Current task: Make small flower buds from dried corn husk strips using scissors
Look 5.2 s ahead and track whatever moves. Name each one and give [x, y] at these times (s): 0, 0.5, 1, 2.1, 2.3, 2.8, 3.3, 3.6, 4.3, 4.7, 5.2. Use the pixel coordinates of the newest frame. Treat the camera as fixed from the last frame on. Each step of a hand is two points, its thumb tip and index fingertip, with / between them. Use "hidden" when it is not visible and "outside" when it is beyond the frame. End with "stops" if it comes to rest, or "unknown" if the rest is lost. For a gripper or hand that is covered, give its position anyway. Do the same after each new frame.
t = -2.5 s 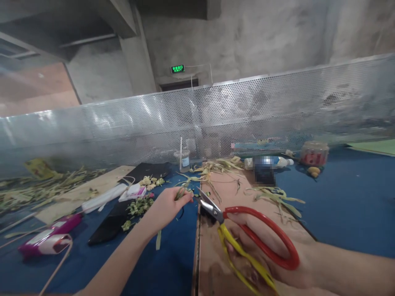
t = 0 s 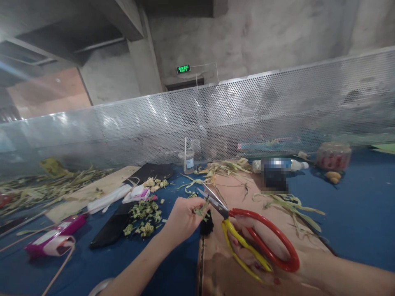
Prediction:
scissors with red and yellow handles: hidden hidden [244, 229] [288, 224] stops
bunch of pale green corn husk strips: [200, 211] [200, 213] [203, 225] [191, 223] [187, 223] [200, 231] [210, 212] [209, 217] [209, 219] [205, 219] [199, 224]
thin black strip: hidden hidden hidden [217, 219] [228, 205] [207, 200] hidden hidden hidden [216, 210] [213, 203]
left hand: [210, 207]/[204, 221] [211, 209]/[207, 221] [216, 217]/[208, 230] [215, 196]/[213, 208] [211, 196]/[207, 202] [196, 190]/[214, 219] [208, 195]/[214, 224] [206, 203]/[211, 245] [207, 205]/[212, 235] [206, 201]/[205, 206] [204, 196]/[211, 193]

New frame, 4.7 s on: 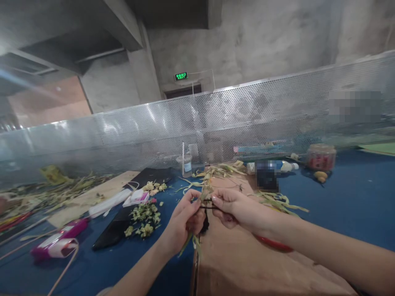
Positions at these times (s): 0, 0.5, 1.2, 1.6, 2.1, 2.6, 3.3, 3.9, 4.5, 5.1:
bunch of pale green corn husk strips: [199, 215] [193, 219] [194, 217] [192, 221] [204, 233] [206, 238] [201, 243] [202, 244] [203, 241] [209, 237]
thin black strip: [209, 207] [206, 201] [210, 204] [206, 199] [215, 198] [212, 199] [211, 206] [211, 207] hidden hidden
left hand: [199, 199]/[199, 204] [198, 195]/[204, 192] [206, 203]/[207, 205] [200, 195]/[200, 201] [208, 198]/[204, 210] [207, 200]/[205, 211] [212, 208]/[211, 217] [216, 209]/[209, 220] [214, 208]/[211, 218] [218, 205]/[213, 214]
right hand: [210, 197]/[218, 206] [210, 198]/[217, 206] [210, 206]/[220, 208] [216, 193]/[214, 191] [213, 201]/[211, 200] [216, 202]/[215, 206] [220, 210]/[215, 212] [216, 204]/[213, 206] [217, 205]/[211, 205] [218, 204]/[215, 208]

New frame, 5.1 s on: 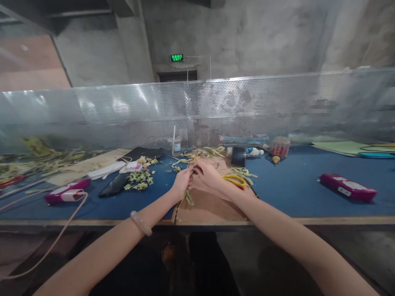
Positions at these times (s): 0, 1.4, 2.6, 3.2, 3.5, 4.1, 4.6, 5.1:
left hand: [196, 169]/[192, 175] [194, 174]/[191, 179] [196, 168]/[193, 173] [203, 169]/[202, 172] [200, 167]/[202, 170] [201, 172]/[198, 170] [202, 171]/[198, 174] [197, 168]/[193, 171]
right hand: [197, 169]/[194, 171] [194, 173]/[195, 174] [195, 167]/[196, 169] [202, 167]/[203, 168] [202, 168]/[202, 169] [200, 169]/[201, 170] [201, 170]/[200, 170] [199, 172]/[201, 175]

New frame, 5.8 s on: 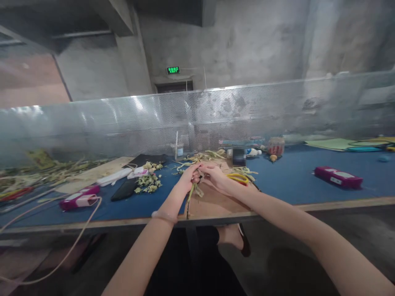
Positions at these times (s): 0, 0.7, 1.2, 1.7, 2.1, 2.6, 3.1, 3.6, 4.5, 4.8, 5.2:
left hand: [202, 163]/[201, 168] [202, 164]/[201, 169] [198, 161]/[197, 166] [195, 162]/[195, 165] [196, 163]/[196, 167] [194, 162]/[194, 167] [195, 163]/[193, 168] [192, 160]/[192, 166] stops
right hand: [200, 169]/[200, 170] [201, 169]/[200, 171] [197, 166]/[196, 164] [194, 167]/[194, 168] [196, 167]/[196, 168] [195, 170]/[195, 167] [195, 168]/[194, 166] [194, 166]/[191, 166] [193, 167]/[195, 169] [194, 165]/[196, 168] [193, 165]/[192, 162]

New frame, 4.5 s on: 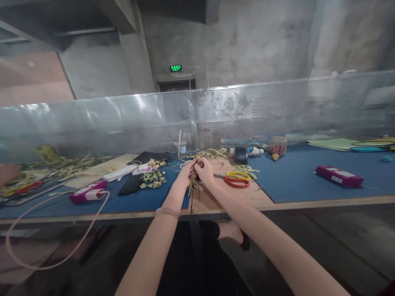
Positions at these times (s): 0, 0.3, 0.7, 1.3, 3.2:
bunch of pale green corn husk strips: [194, 182] [194, 180] [193, 179] [192, 180] [192, 173]

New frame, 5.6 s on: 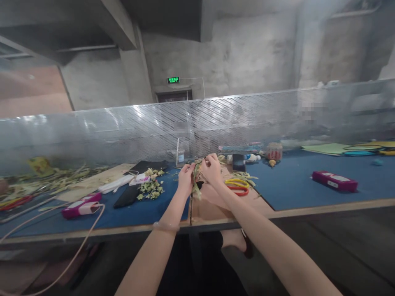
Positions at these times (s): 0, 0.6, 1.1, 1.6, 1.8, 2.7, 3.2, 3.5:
bunch of pale green corn husk strips: [196, 178] [211, 179] [209, 181] [207, 186] stops
left hand: [194, 165]/[192, 170] [207, 174]/[204, 177] [205, 171]/[206, 173] [203, 171]/[199, 174] [203, 171]/[199, 171] [203, 171]/[203, 173] [202, 170]/[198, 170] [203, 171]/[201, 171]
right hand: [204, 162]/[204, 166] [208, 164]/[209, 168] [209, 169]/[209, 172] [206, 171]/[203, 175] stops

